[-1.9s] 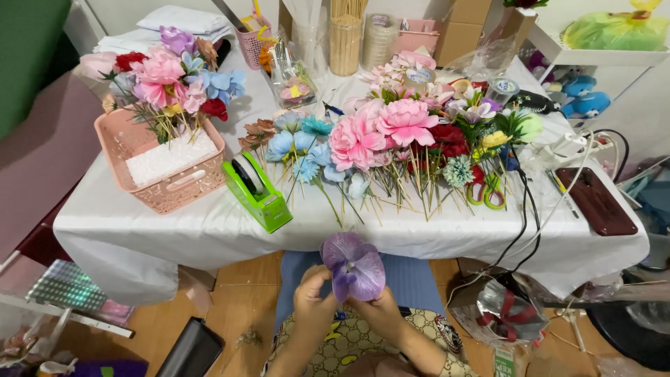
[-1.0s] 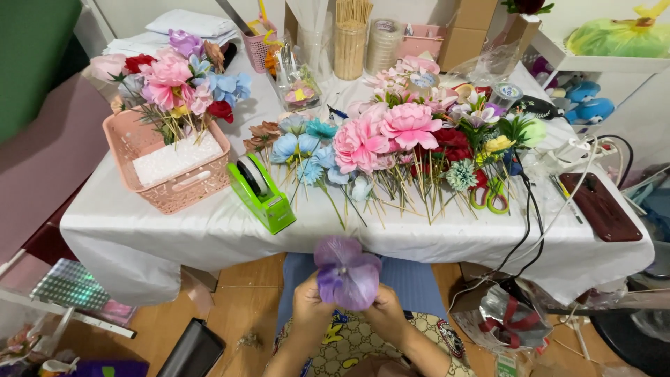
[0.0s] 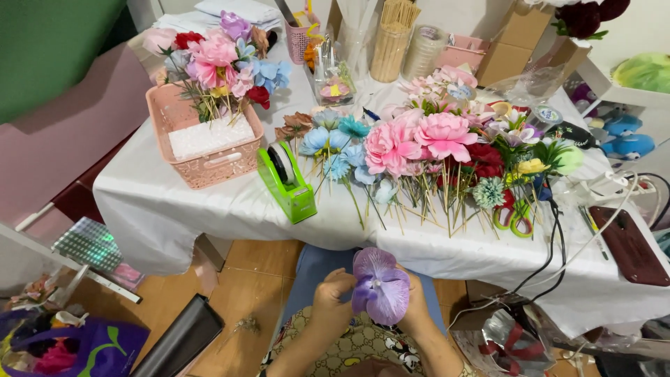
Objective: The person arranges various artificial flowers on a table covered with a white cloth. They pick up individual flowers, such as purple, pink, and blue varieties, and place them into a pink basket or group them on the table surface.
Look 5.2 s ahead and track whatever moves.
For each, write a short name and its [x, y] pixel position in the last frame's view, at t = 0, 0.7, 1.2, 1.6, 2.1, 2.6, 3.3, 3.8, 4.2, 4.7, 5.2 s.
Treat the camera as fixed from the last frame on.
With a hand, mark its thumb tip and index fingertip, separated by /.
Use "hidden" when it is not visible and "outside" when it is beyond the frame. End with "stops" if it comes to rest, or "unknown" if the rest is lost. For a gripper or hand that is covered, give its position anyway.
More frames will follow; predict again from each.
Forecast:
purple artificial orchid: [379, 286] [386, 283] [378, 280] [354, 261] [345, 255] [338, 257] [337, 259] [341, 254] [337, 257] [337, 262] [375, 266]
left hand: [374, 293]/[362, 303] [378, 296]/[379, 291] [371, 292]/[375, 293] [355, 278]/[359, 278] [345, 262]/[349, 254] [338, 272]/[337, 266] [336, 271]/[337, 267] [339, 273]/[337, 276] [339, 275]/[328, 254] [340, 277]/[334, 265] [395, 285]/[390, 277]
right hand: [364, 290]/[365, 290] [369, 292]/[373, 296] [374, 292]/[384, 302] [360, 295]/[357, 291] [356, 295]/[348, 290] [355, 294]/[349, 291] [349, 301]/[342, 298] [350, 300]/[347, 301] [351, 300]/[344, 296] [350, 297]/[345, 297] [390, 299]/[387, 287]

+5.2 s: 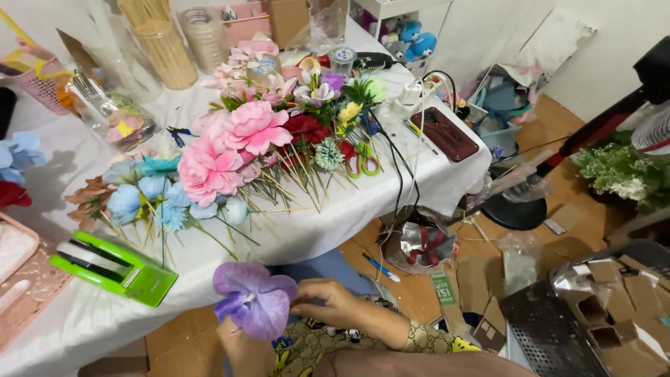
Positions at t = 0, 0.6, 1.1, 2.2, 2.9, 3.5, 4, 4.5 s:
purple artificial orchid: [254, 299] [277, 236] [293, 182] [339, 70] [303, 75] stops
left hand: [294, 290]/[284, 288] [268, 237]/[273, 236] [246, 222]/[235, 206] [242, 217]/[244, 212] [232, 212]/[233, 213] outside outside outside
right hand: [292, 311]/[283, 304] [306, 253]/[307, 259] [308, 213]/[309, 217] [352, 126]/[352, 115] [337, 142]/[337, 140] [251, 206]/[252, 207] [248, 204]/[250, 207] [244, 209]/[245, 212]

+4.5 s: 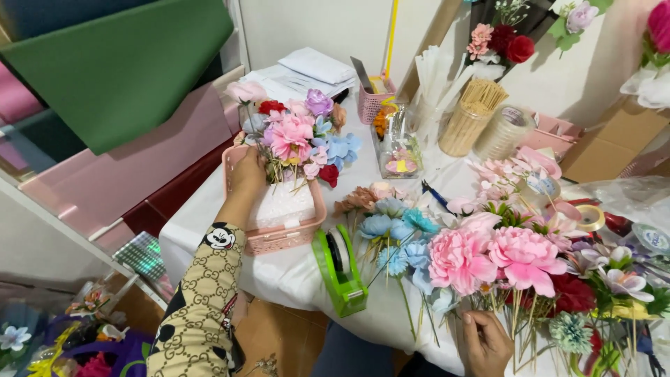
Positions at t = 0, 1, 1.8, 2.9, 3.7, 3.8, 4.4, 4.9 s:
pale pink artificial rose: [246, 92] [439, 249] [482, 223] [493, 225] stops
large pink artificial peony: [292, 135] [292, 135] [292, 135] [294, 134] [321, 165] [375, 220] [497, 291] [485, 264]
left hand: [256, 160]/[265, 156] [458, 329]/[461, 336] [457, 333]/[461, 321] [290, 178]/[296, 181] [349, 218]/[348, 221] [400, 275]/[405, 282] [481, 346]/[486, 326] [458, 334]/[464, 317]
right hand: [467, 315]/[464, 316] [451, 353]/[447, 335] [475, 318]/[479, 301] [520, 324]/[521, 312] [494, 323]/[491, 314] [467, 332]/[466, 315] [491, 348]/[487, 335] [481, 326]/[481, 312]

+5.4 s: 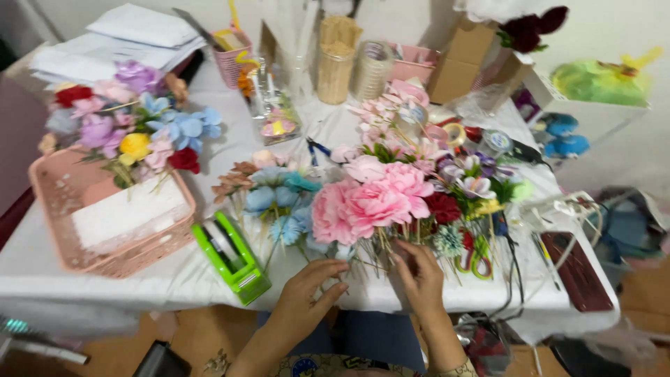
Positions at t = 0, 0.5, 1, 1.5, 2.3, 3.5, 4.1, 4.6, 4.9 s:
light blue artificial hydrangea: [192, 127] [192, 127] [192, 127] [173, 119] [169, 102] [283, 168] stops
small tan artificial flower: [176, 90] [176, 90] [176, 90] [176, 90] [176, 90] [176, 90] [217, 81] [250, 74] [315, 231]
left hand: [344, 285]/[351, 267] [159, 182]/[158, 186] [155, 172]/[161, 176] [144, 161]/[143, 168] [186, 186]/[193, 182] [274, 203]/[268, 208] [219, 136]/[218, 124] [251, 107]/[251, 88] [329, 254]/[328, 259]
right hand: [394, 258]/[398, 241] [415, 255]/[413, 248] [412, 254]/[410, 248] [414, 254]/[410, 250] [412, 258]/[405, 254] [413, 259]/[404, 257] [408, 256]/[401, 256] [412, 256]/[405, 255] [403, 273]/[395, 272]

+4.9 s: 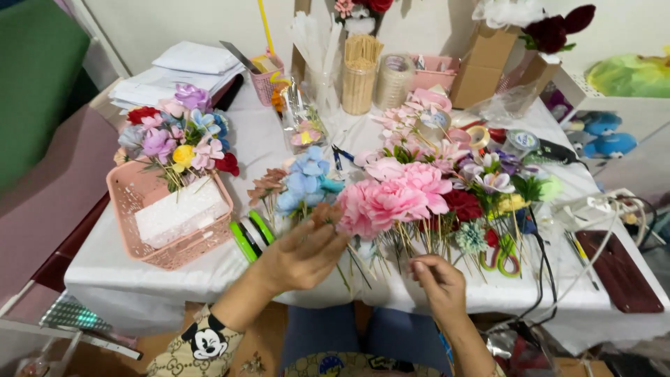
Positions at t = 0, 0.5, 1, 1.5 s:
small tan artificial flower: [326, 215] [356, 276] [287, 200] [267, 185]
green tape dispenser: [252, 238] [252, 238] [249, 258] [246, 256]
left hand: [342, 240]/[341, 245] [358, 325]/[359, 313] [289, 286]/[252, 266] [280, 290]/[266, 277]
right hand: [417, 265]/[410, 265] [366, 325]/[364, 330] [300, 242]/[298, 235] [271, 230]/[265, 227]

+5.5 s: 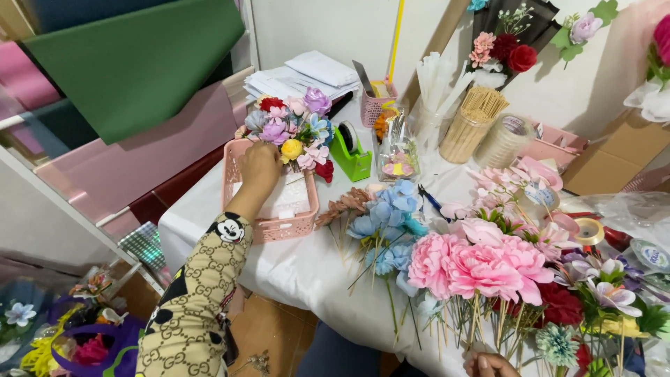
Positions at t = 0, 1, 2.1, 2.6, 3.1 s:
yellow artificial rose: [291, 149] [292, 142] outside [660, 317] [648, 325]
left hand: [283, 167]/[278, 165] [301, 149]/[286, 142] outside/[475, 338] [452, 368]/[459, 359] [418, 333]/[425, 328]
right hand: [479, 358]/[471, 357] [477, 358]/[469, 358] outside [648, 362]/[657, 350] [641, 371]/[659, 361]

